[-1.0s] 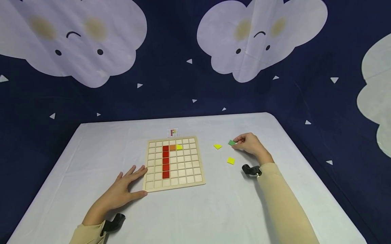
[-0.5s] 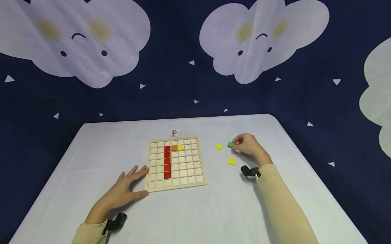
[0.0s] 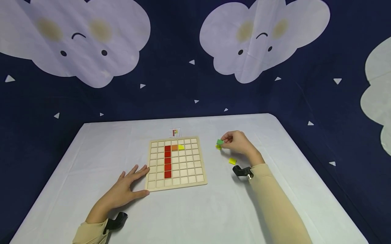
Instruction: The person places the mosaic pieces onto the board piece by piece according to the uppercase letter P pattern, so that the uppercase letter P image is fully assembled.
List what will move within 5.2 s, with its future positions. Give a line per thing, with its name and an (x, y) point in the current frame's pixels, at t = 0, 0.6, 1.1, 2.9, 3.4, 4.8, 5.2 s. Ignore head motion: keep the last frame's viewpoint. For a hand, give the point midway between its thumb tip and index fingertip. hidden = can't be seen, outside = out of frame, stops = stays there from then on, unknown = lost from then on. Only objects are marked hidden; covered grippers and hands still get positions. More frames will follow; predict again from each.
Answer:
green square tile: (220, 142) (203, 146) (187, 153) (175, 159) stops
right hand: (222, 144) (205, 147) (189, 155) (178, 161) (191, 149) (215, 148) (216, 147)

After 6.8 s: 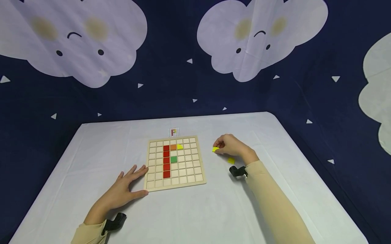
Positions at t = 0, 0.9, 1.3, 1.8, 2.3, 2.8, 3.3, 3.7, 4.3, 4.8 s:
yellow quarter-circle tile: (216, 149) (201, 147) (194, 149) (186, 155) (182, 157) stops
right hand: (215, 151) (201, 149) (194, 151) (186, 156) (182, 159) (180, 159) (180, 159) (180, 159) (186, 153) (217, 151)

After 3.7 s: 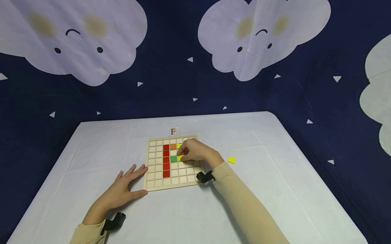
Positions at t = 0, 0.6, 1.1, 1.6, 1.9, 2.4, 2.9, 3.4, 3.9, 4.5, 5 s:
yellow square tile: (232, 160) (232, 160) (232, 160) (232, 160) (232, 160) (232, 160) (232, 160) (231, 160) (227, 158) (216, 154) (205, 151)
right hand: (180, 159) (186, 153) (217, 150) (230, 155) (233, 156) (234, 160) (232, 160) (232, 160) (228, 160) (217, 155) (207, 152)

